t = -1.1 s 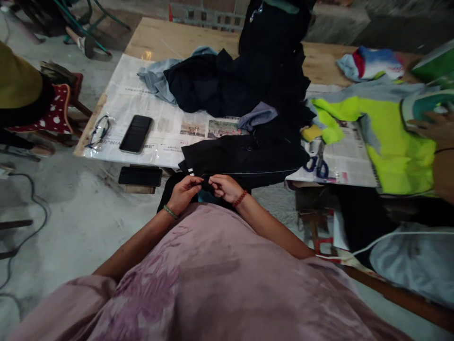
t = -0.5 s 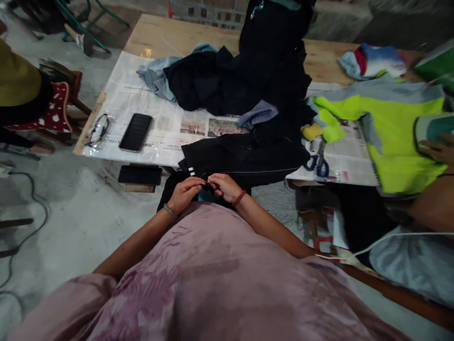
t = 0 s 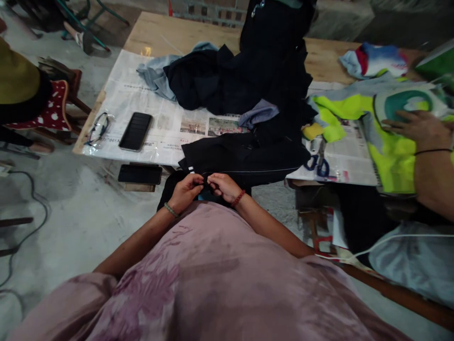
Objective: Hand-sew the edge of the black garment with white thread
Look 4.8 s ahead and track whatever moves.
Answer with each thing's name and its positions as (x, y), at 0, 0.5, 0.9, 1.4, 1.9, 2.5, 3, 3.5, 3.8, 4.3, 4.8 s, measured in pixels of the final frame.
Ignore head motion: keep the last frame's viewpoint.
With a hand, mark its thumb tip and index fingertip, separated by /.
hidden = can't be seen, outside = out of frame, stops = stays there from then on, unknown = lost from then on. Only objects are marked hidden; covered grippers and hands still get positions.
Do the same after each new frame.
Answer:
left hand: (203, 186)/(204, 181) (203, 186)/(206, 185) (201, 183)/(203, 183) (202, 191)/(203, 186) (200, 185)/(203, 184) (203, 184)/(203, 181) (204, 179)/(203, 176) (205, 164)/(203, 164) (205, 167)/(203, 164) (207, 171)/(206, 170) (207, 172)/(205, 171)
right hand: (207, 178)/(209, 182) (207, 176)/(209, 181) (203, 179)/(206, 184) (206, 173)/(210, 179) (202, 179)/(205, 183) (205, 177)/(208, 181) (206, 177)/(207, 180) (212, 173)/(210, 164) (212, 166)/(210, 168) (209, 171)/(206, 172) (208, 170)/(205, 175)

